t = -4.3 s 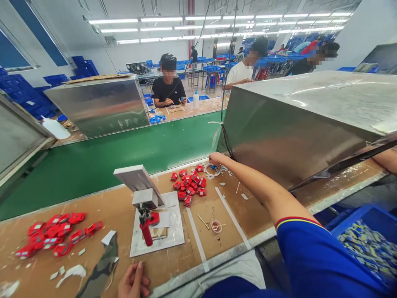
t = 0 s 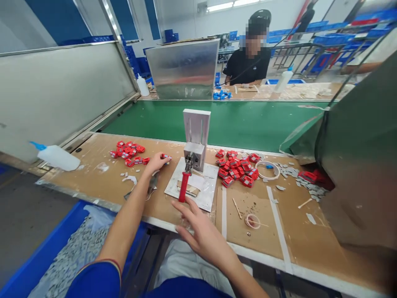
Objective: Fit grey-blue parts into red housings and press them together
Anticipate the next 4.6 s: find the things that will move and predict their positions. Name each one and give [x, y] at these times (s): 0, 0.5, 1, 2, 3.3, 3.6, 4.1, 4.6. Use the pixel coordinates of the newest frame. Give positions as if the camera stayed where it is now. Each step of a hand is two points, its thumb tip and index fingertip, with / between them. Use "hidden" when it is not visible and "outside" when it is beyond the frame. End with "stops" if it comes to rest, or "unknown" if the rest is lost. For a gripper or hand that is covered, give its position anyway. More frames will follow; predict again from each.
red housing with fitted grey-blue part: [164, 156] hidden hidden [236, 139] stops
red plastic housing: hidden hidden hidden [241, 232] [223, 215] [226, 219] [229, 228] [231, 230]
thin wooden glue stick: [259, 223] [259, 223] [259, 223] hidden [260, 222] [262, 221] [262, 221] [246, 232]

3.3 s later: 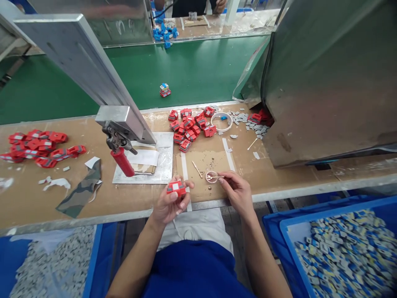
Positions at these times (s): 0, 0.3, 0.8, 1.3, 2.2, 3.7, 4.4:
red plastic housing: [177, 189] [183, 190] [189, 195] [192, 196] [192, 196] [183, 196] [183, 198]
thin wooden glue stick: [216, 177] [217, 176] [218, 176] [203, 194] [205, 194] [214, 176] [214, 176]
left hand: [179, 193]/[181, 184] [184, 196]/[188, 173] [196, 201]/[195, 187] [200, 202]/[197, 187] [200, 202]/[197, 187] [183, 202]/[187, 188] [183, 203]/[183, 190]
right hand: [220, 178]/[216, 176] [222, 178]/[218, 178] [228, 176]/[226, 175] [209, 195]/[205, 195] [211, 195]/[207, 196] [244, 126]/[242, 126] [245, 137]/[240, 135]

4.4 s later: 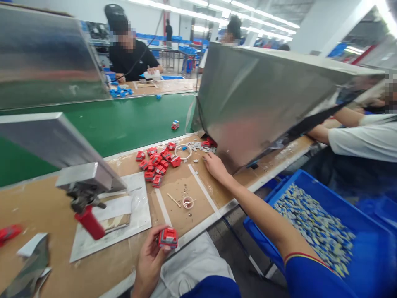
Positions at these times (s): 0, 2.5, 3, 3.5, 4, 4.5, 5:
red plastic housing: [168, 238] hidden [172, 239] [170, 240] [160, 247] [152, 250] [147, 256]
handful of grey-blue parts: hidden [263, 195] [210, 175] [213, 178] stops
grey-blue part with yellow stripe: hidden hidden hidden [213, 204] [180, 231] [162, 242] [156, 246]
right hand: [204, 161]/[200, 160] [254, 191]/[257, 183] [206, 173]/[204, 171] [216, 204]/[208, 192] [183, 232]/[177, 218] [165, 248]/[160, 236] [158, 251]/[153, 248]

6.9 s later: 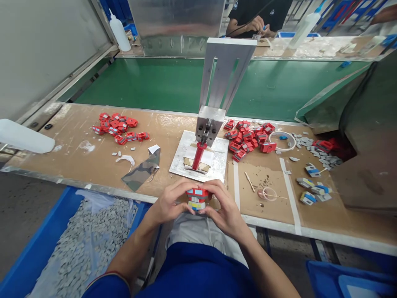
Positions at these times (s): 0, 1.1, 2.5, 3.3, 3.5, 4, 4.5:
red plastic housing: [197, 195] [166, 171] [198, 147] [200, 149] [202, 152] stops
grey-blue part with yellow stripe: [197, 205] [171, 178] hidden hidden hidden hidden hidden
red press lever: [198, 156] [197, 156] [218, 79] [206, 170] [198, 177] [198, 173] [204, 173]
left hand: [198, 212]/[202, 190] [172, 179]/[167, 168] [199, 154]/[200, 142] [202, 158]/[204, 145] [202, 158]/[205, 145] stops
right hand: [197, 208]/[196, 188] [200, 167]/[204, 144] [202, 96]/[208, 95] [206, 170]/[191, 171] [204, 177]/[191, 177] [204, 179]/[189, 177] [213, 177]/[194, 177]

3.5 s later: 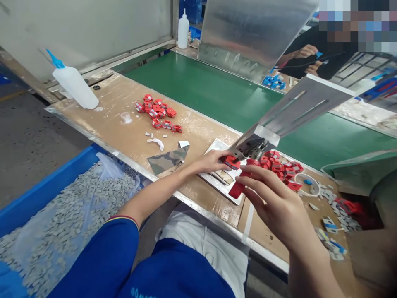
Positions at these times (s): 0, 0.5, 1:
red press lever: [241, 184] [243, 180] [253, 182]
right hand: [249, 186]/[236, 181] [247, 188]/[236, 180] [260, 189]/[247, 182]

